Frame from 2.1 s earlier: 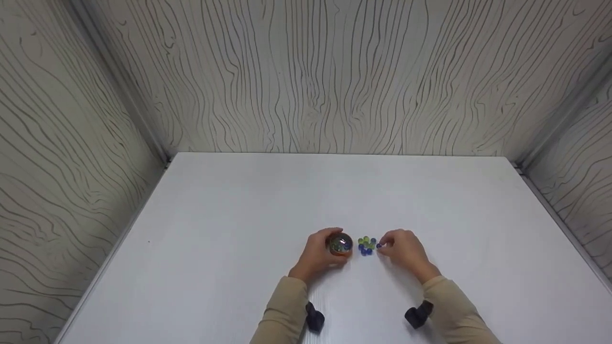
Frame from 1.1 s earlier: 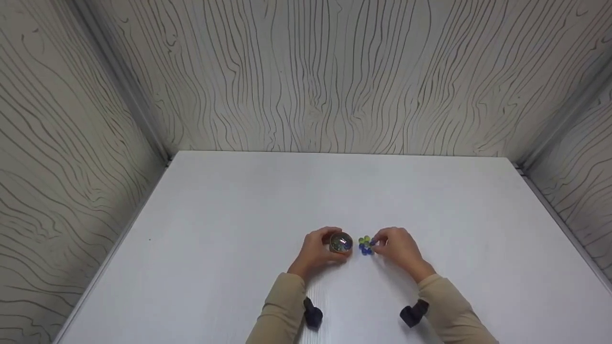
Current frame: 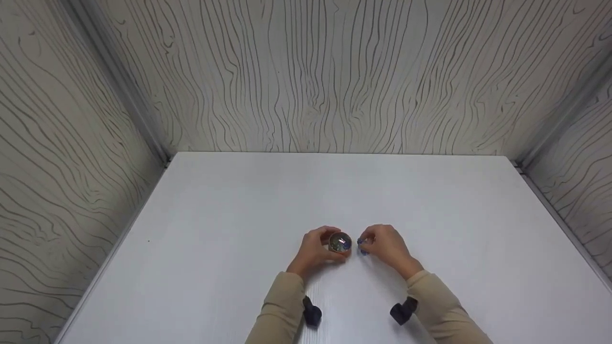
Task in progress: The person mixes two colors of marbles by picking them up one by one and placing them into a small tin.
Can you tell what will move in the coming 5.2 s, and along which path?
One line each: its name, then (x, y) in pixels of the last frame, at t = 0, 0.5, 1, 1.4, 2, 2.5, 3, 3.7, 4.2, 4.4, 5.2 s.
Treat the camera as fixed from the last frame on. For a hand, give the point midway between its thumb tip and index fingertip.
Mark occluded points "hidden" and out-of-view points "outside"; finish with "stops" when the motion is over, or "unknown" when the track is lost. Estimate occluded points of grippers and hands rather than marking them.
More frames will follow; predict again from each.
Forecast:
right hand: (368, 252) (361, 251) (358, 251) (357, 252) (358, 253) (364, 253) (369, 253) (379, 253) (381, 252) (384, 251) (384, 247)

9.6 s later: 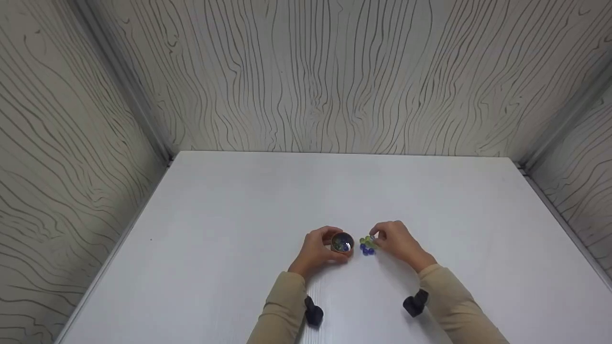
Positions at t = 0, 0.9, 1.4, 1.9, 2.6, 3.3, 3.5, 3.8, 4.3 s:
blue glass marble: (372, 238) (366, 238) (363, 238) (359, 238) (356, 238) (353, 239) stops
right hand: (380, 246) (374, 246) (371, 247) (366, 247) (363, 246) stops

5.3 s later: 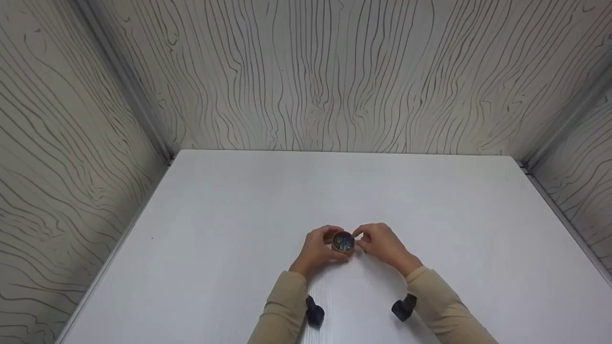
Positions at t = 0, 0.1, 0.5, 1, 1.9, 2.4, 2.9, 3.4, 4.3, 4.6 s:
right hand: (363, 247) (363, 246) (367, 245) (374, 246) (381, 246) (383, 249) stops

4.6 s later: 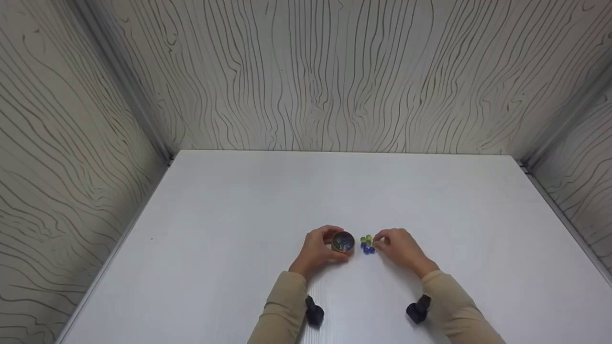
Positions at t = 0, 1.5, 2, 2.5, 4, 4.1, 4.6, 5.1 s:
yellow-green glass marble: (376, 243) (369, 239) (365, 237) (357, 239) (349, 241) stops
right hand: (382, 251) (376, 246) (371, 244) (363, 245) (356, 248) (356, 248) (359, 248) (365, 245)

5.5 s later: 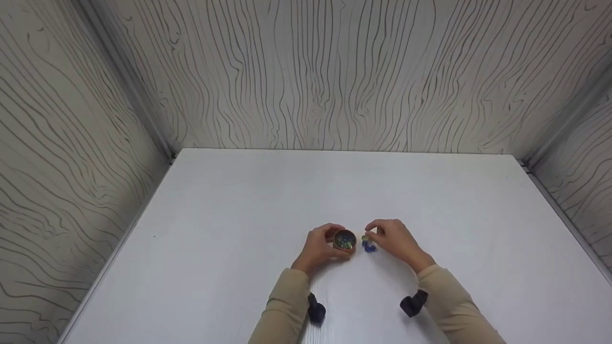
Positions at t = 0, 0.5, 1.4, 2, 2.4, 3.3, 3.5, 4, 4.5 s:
right hand: (373, 241) (379, 240) (382, 256) (381, 259) (381, 258) (383, 257) (383, 256) stops

